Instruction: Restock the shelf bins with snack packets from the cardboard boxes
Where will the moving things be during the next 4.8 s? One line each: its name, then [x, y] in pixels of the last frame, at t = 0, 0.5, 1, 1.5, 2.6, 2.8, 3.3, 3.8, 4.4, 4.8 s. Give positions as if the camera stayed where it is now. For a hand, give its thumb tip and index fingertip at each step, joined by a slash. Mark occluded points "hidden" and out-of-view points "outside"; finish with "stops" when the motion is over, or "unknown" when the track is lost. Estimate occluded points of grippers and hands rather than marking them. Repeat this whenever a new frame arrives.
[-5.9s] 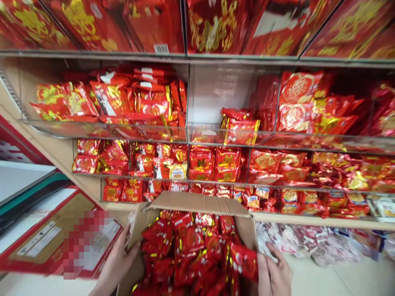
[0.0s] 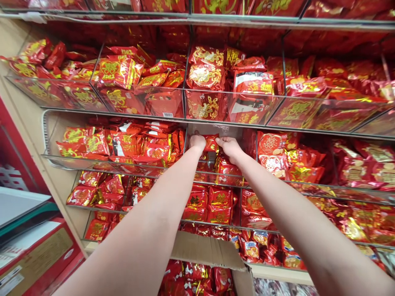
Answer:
red snack packet: [211, 143] [211, 149] [196, 152] [195, 156] [193, 157] [193, 157] hidden hidden hidden hidden
red snack packet: hidden hidden hidden hidden [216, 160] [216, 161] [215, 162] [202, 150] [196, 156] [194, 157]
right hand: [216, 139]/[213, 142] [212, 149]/[211, 146] [208, 150]/[206, 148] [204, 154]/[201, 148] [229, 171]/[222, 168] [230, 168]/[226, 167] [220, 154]/[222, 142] [205, 148]/[208, 143] [199, 154]/[201, 152] [216, 161]/[217, 157]

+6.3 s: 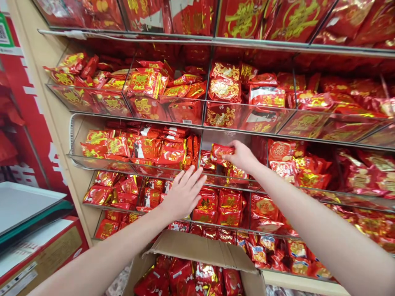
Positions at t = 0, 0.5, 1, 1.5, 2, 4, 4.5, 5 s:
red snack packet: [222, 154] [208, 160] [210, 161] hidden hidden hidden hidden hidden
red snack packet: hidden hidden hidden [235, 166] [229, 164] [217, 158] hidden hidden
left hand: [198, 193]/[206, 177] [199, 194]/[210, 179] [202, 194]/[211, 180] [228, 164]/[236, 158] [226, 152]/[226, 154] [222, 163]/[219, 154] [216, 162]/[219, 155] [228, 169]/[229, 167]
right hand: [223, 156]/[228, 147] [210, 162]/[210, 155] [218, 159]/[218, 156] [238, 175]/[234, 169] [237, 159]/[237, 158] [219, 162]/[222, 155] [228, 178]/[233, 166] [229, 174]/[231, 164]

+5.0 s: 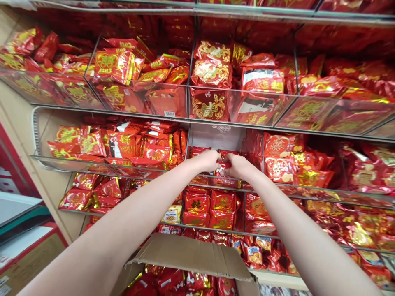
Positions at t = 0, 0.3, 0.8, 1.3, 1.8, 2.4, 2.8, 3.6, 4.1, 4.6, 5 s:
red snack packet: [223, 164] [218, 165] [207, 156] [207, 159] hidden hidden hidden hidden hidden hidden hidden
red snack packet: hidden hidden hidden [223, 163] [223, 160] [221, 163] [219, 157] [217, 161] [205, 164] hidden hidden
red snack packet: hidden hidden hidden hidden hidden hidden hidden hidden [222, 163] [219, 156] [213, 165]
left hand: [218, 168]/[220, 166] [212, 166]/[213, 163] [206, 163]/[204, 155] [205, 165]/[206, 155] [215, 159]/[222, 152] [215, 162]/[218, 152] [210, 148]/[215, 143] [210, 154]/[213, 148] [202, 164]/[205, 161] [213, 155]/[218, 152] [203, 159]/[215, 162]
right hand: [220, 174]/[222, 162] [222, 171]/[221, 161] [206, 162]/[207, 155] [226, 172]/[225, 157] [222, 166]/[221, 158] [221, 162]/[220, 157] [222, 157]/[221, 149] [220, 159]/[218, 153] [231, 162]/[229, 159] [232, 157]/[230, 158] [230, 160]/[228, 159]

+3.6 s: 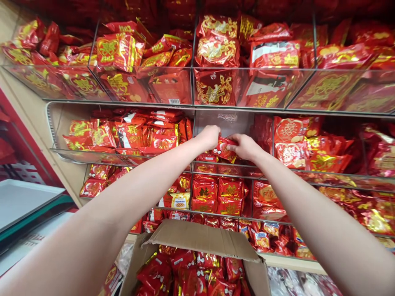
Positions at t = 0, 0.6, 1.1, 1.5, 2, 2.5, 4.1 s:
red snack packet: [225, 150] [212, 153] hidden hidden hidden hidden hidden
red snack packet: hidden [230, 152] [227, 144] [220, 153] [218, 157] [217, 138] [207, 153]
left hand: [217, 143]/[220, 137] [209, 153]/[212, 150] [221, 142]/[226, 139] [211, 147]/[223, 150] [224, 157]/[224, 149] [220, 140]/[216, 129] [220, 149]/[218, 150]
right hand: [227, 147]/[225, 142] [239, 150]/[237, 147] [240, 144]/[238, 147] [238, 148]/[236, 147] [238, 148]/[235, 146] [235, 150]/[235, 145] [224, 161]/[221, 156]

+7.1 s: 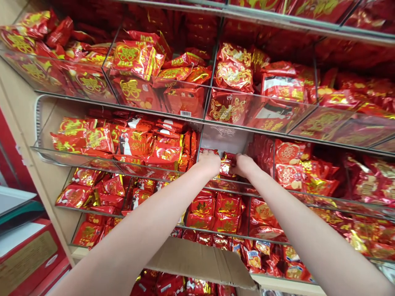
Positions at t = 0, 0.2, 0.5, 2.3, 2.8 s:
red snack packet: [228, 165] [228, 164] [229, 163] [221, 171] [219, 166]
right hand: [231, 171]/[234, 159] [232, 173]/[236, 161] [232, 163]/[233, 155] [218, 178]/[220, 163] [225, 170]/[223, 162]

